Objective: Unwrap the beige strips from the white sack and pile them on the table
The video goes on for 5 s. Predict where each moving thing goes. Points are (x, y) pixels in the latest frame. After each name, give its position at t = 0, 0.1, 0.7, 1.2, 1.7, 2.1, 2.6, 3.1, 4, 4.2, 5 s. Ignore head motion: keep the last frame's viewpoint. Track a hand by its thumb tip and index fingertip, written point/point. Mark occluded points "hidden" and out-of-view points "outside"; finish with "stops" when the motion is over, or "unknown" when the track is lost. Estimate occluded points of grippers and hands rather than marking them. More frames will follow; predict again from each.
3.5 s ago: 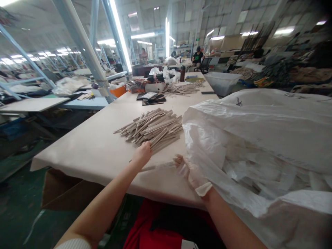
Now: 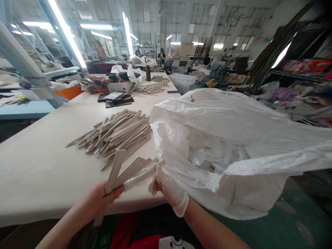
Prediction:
bunch of beige strips: (115, 183) (107, 182) (125, 172) (156, 168) (148, 171) (141, 190) (138, 192) (139, 191) (143, 172) (136, 179) (124, 171)
beige strip in clear sleeve: (140, 177) (125, 177) (125, 177) (125, 177) (125, 177) (125, 177) (125, 177) (125, 177) (125, 177) (125, 177) hidden
left hand: (121, 191)/(116, 196) (115, 183)/(115, 180) (130, 178)/(129, 182) (164, 172)/(162, 170) (156, 171)/(155, 175) (151, 194)/(146, 198) (150, 195)/(145, 200) (149, 195)/(143, 203) (148, 176)/(147, 181) (147, 182)/(143, 186) (126, 175)/(122, 179)
right hand: (157, 168)/(143, 173) (174, 163)/(167, 162) (191, 156)/(190, 158) (170, 168)/(170, 168) (174, 158)/(173, 162) (175, 157)/(174, 160) (176, 156)/(175, 160) (175, 156)/(174, 162) (158, 172)/(156, 179) unknown

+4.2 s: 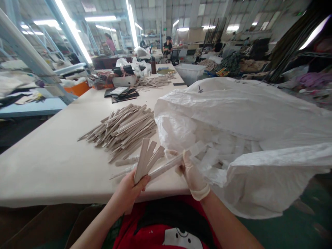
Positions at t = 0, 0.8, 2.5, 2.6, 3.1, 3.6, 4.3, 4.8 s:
bunch of beige strips: (141, 172) (130, 163) (134, 178) (145, 177) (140, 160) (167, 164) (171, 157) (161, 176)
left hand: (152, 175)/(148, 179) (131, 168)/(129, 171) (145, 183)/(143, 188) (147, 184)/(146, 189) (139, 164)/(137, 168) (172, 172)/(172, 172) (176, 165)/(172, 170) (162, 182)/(160, 189)

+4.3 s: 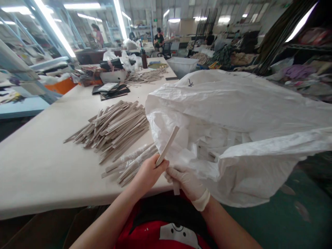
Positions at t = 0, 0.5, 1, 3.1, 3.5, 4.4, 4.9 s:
large white sack: (231, 131) (231, 131) (231, 131) (231, 131) (231, 131) (228, 132) (224, 128)
bunch of beige strips: (163, 155) (153, 176) (158, 161) (155, 181) (157, 174) (139, 160) hidden
left hand: (168, 162)/(164, 168) (153, 182)/(152, 189) (156, 173)/(152, 182) (151, 189)/(147, 201) (139, 186)/(141, 188) (130, 159)/(128, 164) (167, 158)/(169, 142)
right hand: (170, 165)/(168, 171) (180, 150)/(176, 156) (166, 163)/(168, 170) unknown

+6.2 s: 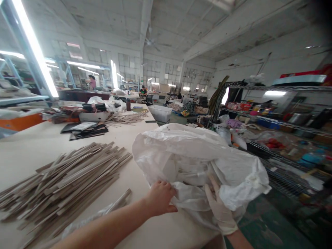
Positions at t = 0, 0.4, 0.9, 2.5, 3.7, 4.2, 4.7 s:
large white sack: (200, 169) (199, 168) (208, 172) (197, 171) stops
bunch of beige strips: hidden hidden hidden hidden hidden (91, 181) (110, 229)
beige strip in clear sleeve: hidden hidden hidden (146, 206) (120, 219) (120, 219) hidden
left hand: (179, 211)/(174, 195) (182, 172)/(177, 171) (176, 173)/(177, 176) (128, 224)/(128, 230) (97, 212)/(100, 206) (93, 188)/(92, 187) (113, 238)/outside
right hand: (207, 188)/(207, 177) (192, 190)/(191, 184) (193, 190)/(188, 192) (157, 194)/(157, 204) (183, 194)/(183, 192) (167, 203)/(167, 198) (160, 189)/(161, 197)

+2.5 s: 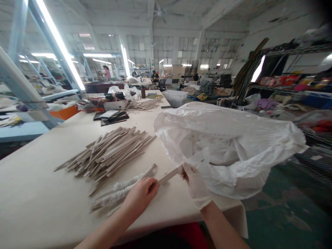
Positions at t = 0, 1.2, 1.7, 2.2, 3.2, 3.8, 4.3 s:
bunch of beige strips: hidden hidden (124, 154) (147, 184) (147, 188) (142, 187) (135, 187)
beige strip in clear sleeve: (170, 175) (150, 183) (150, 183) hidden hidden hidden hidden
beige strip in clear sleeve: hidden hidden hidden hidden (165, 179) (161, 179) (156, 183)
left hand: (159, 183)/(159, 188) (133, 175)/(134, 172) (126, 160)/(125, 159) (151, 189)/(147, 198) (154, 197)/(150, 200) (147, 198)/(140, 200) (142, 194)/(136, 197)
right hand: (181, 164)/(181, 172) (203, 169)/(203, 167) (190, 173)/(189, 170) (184, 161)/(184, 168) (163, 182)/(165, 190) unknown

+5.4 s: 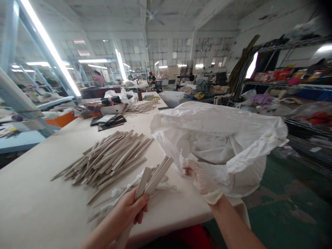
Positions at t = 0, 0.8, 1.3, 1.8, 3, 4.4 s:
bunch of beige strips: (144, 190) (163, 171) (151, 196) (146, 196) hidden (161, 166)
beige strip in clear sleeve: hidden hidden (167, 186) (173, 179) (154, 189) hidden
left hand: (151, 196)/(145, 205) (171, 172)/(168, 175) (158, 202)/(152, 206) (159, 193)/(154, 195) unknown
right hand: (188, 160)/(187, 166) (173, 181)/(176, 193) (185, 161)/(184, 166) (162, 185)/(163, 193) (194, 147)/(191, 144) (170, 184)/(162, 187)

